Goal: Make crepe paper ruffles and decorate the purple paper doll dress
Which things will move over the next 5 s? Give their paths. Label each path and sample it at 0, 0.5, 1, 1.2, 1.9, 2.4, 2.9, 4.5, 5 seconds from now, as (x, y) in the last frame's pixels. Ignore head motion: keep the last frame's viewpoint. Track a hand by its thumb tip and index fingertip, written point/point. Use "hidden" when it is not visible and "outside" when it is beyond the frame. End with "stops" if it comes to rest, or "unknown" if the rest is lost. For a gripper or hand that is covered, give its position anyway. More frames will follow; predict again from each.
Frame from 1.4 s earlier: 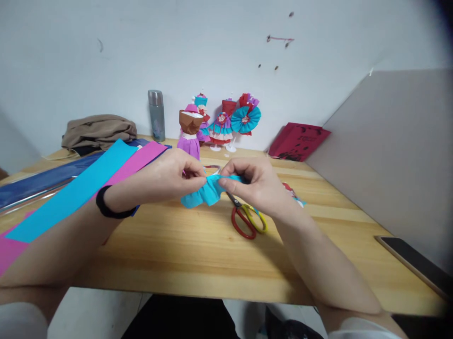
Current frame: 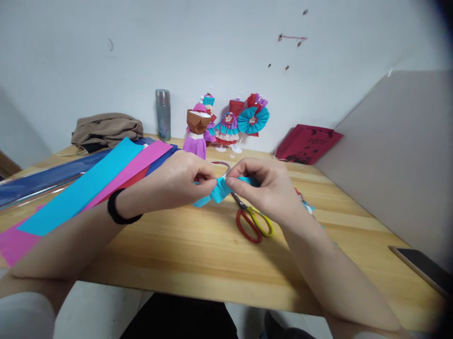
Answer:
turquoise crepe paper ruffle strip: (221, 189) (221, 190) (219, 190) (222, 195) (221, 192) (238, 157) (227, 166) (225, 194) (224, 242)
thin white tape roll: (220, 169) (220, 169) (220, 166) (224, 169) (224, 167) (227, 154) (230, 142) (219, 165) (215, 200)
left hand: (209, 180)/(207, 193) (208, 180)/(205, 194) (213, 178)/(212, 192) (220, 183)/(219, 191) (225, 175)/(216, 186) (245, 172)/(233, 173) (247, 186)/(229, 189) (211, 180)/(206, 191) unknown
right hand: (223, 181)/(229, 186) (224, 180)/(231, 186) (223, 180)/(226, 186) (227, 182)/(230, 186) (227, 179)/(230, 184) (252, 153)/(254, 160) (242, 158)/(240, 163) (226, 184)/(218, 174) (219, 228)/(206, 215)

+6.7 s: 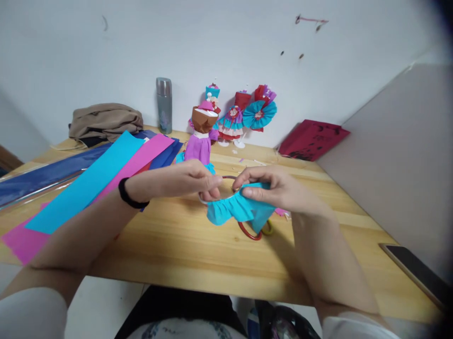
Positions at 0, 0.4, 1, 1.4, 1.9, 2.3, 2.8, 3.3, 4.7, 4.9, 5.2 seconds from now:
turquoise crepe paper ruffle strip: (236, 207) (228, 200) (223, 201) (223, 206) (229, 183) (225, 189) (226, 190) (226, 193) (245, 165) (240, 164) (234, 171)
thin white tape roll: (223, 189) (224, 188) (226, 185) (228, 184) (206, 165) (214, 169) (216, 168) (217, 169) hidden hidden (238, 148)
left hand: (230, 187)/(211, 203) (230, 187)/(201, 197) (222, 195)/(208, 203) (221, 200)/(208, 205) (207, 186)/(202, 197) (214, 181)/(203, 192) (215, 180)/(201, 193) (215, 181)/(201, 194) (229, 159)/(208, 179) (252, 190)/(234, 189) (243, 189)/(233, 200)
right hand: (238, 194)/(237, 193) (229, 192)/(223, 188) (228, 189)/(222, 185) (229, 198)/(234, 190) (227, 185)/(234, 182) (228, 183)/(235, 186) (228, 185)/(228, 191) (230, 185)/(228, 190) (256, 159)/(260, 162) (255, 163)/(257, 165) (248, 166)/(250, 168)

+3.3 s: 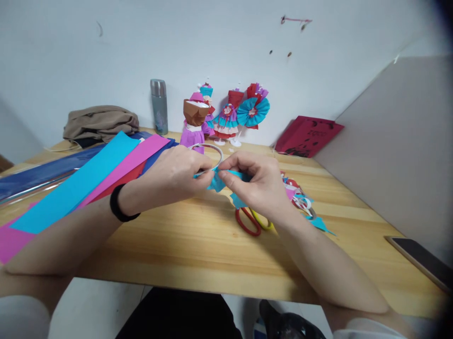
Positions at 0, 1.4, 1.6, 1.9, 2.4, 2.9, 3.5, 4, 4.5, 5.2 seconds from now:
turquoise crepe paper ruffle strip: (217, 181) (234, 148) (230, 149) (224, 157) (216, 175) (215, 185) (221, 189) (221, 174) (213, 177) (218, 182)
thin white tape roll: (207, 156) hidden hidden (227, 134) (209, 149) (211, 159) (201, 159) (191, 151) (204, 157) (206, 157)
left hand: (206, 170)/(192, 182) (216, 140)/(197, 164) (242, 173)/(226, 178) (234, 176)/(225, 188) unknown
right hand: (221, 172)/(220, 178) (246, 142)/(250, 147) (244, 146)/(247, 150) (237, 150)/(241, 154) (226, 165)/(228, 166) (216, 176)/(212, 172) (213, 174)/(222, 176) (212, 173)/(215, 170) (217, 174)/(218, 179) (220, 172)/(221, 179)

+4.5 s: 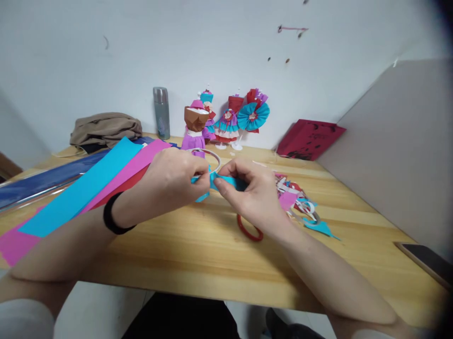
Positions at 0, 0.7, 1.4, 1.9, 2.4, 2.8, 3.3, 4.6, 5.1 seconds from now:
turquoise crepe paper ruffle strip: (213, 181) (218, 186) (217, 185) (215, 189) (215, 166) (219, 166) (220, 164) (203, 167) (206, 191)
thin white tape roll: (204, 161) (206, 161) (207, 162) (210, 166) (223, 143) (223, 142) (225, 145) (213, 150) (214, 165)
left hand: (196, 173)/(190, 185) (198, 174)/(193, 186) (196, 176)/(191, 190) (204, 175)/(201, 185) unknown
right hand: (217, 178)/(219, 183) (220, 176)/(221, 182) (216, 176)/(221, 179) (217, 181)/(217, 185) (237, 165)/(236, 167) (240, 165)/(238, 167) (240, 164)/(240, 167) (224, 169)/(222, 171) (219, 185)/(220, 187)

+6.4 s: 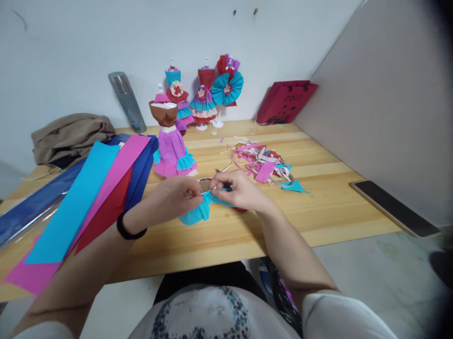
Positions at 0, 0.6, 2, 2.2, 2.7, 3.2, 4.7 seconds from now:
turquoise crepe paper ruffle strip: (202, 206) (196, 211) (196, 208) (197, 207) (195, 204) stops
thin white tape roll: (206, 185) (198, 193) (189, 192) (188, 190) (187, 187) (187, 187) (180, 188)
left hand: (198, 196)/(191, 203) (195, 206)/(189, 215) (186, 200)/(182, 212) stops
right hand: (214, 192)/(213, 194) (209, 201)/(207, 202) (197, 200)/(203, 204) (196, 201)/(203, 202) (198, 197)/(199, 201) (194, 198)/(199, 200) (195, 194)/(198, 200)

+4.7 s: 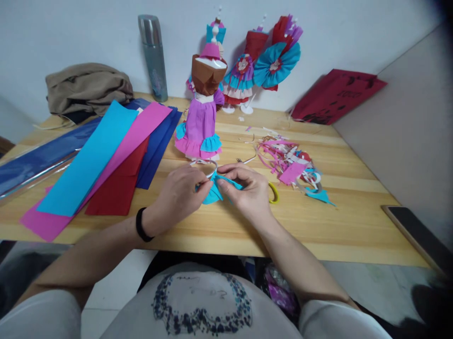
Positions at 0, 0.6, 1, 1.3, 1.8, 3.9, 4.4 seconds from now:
turquoise crepe paper ruffle strip: (215, 189) (218, 187) (222, 189) (227, 191) (239, 191) (234, 179) (234, 179)
thin white tape roll: (203, 169) (210, 169) (215, 172) (216, 169) (230, 168) (228, 160) (231, 161)
scissors with red and yellow handles: (269, 190) (269, 190) (269, 190) (255, 181) hidden (267, 210) (265, 218)
left hand: (207, 180)/(201, 192) (206, 178)/(201, 189) (207, 178)/(201, 189) (208, 177)/(204, 186) (215, 185)/(215, 190) (218, 173)/(214, 183) (218, 175)/(217, 185)
right hand: (219, 178)/(221, 186) (222, 176)/(222, 177) (235, 165)/(231, 174) (246, 185)/(247, 186) unknown

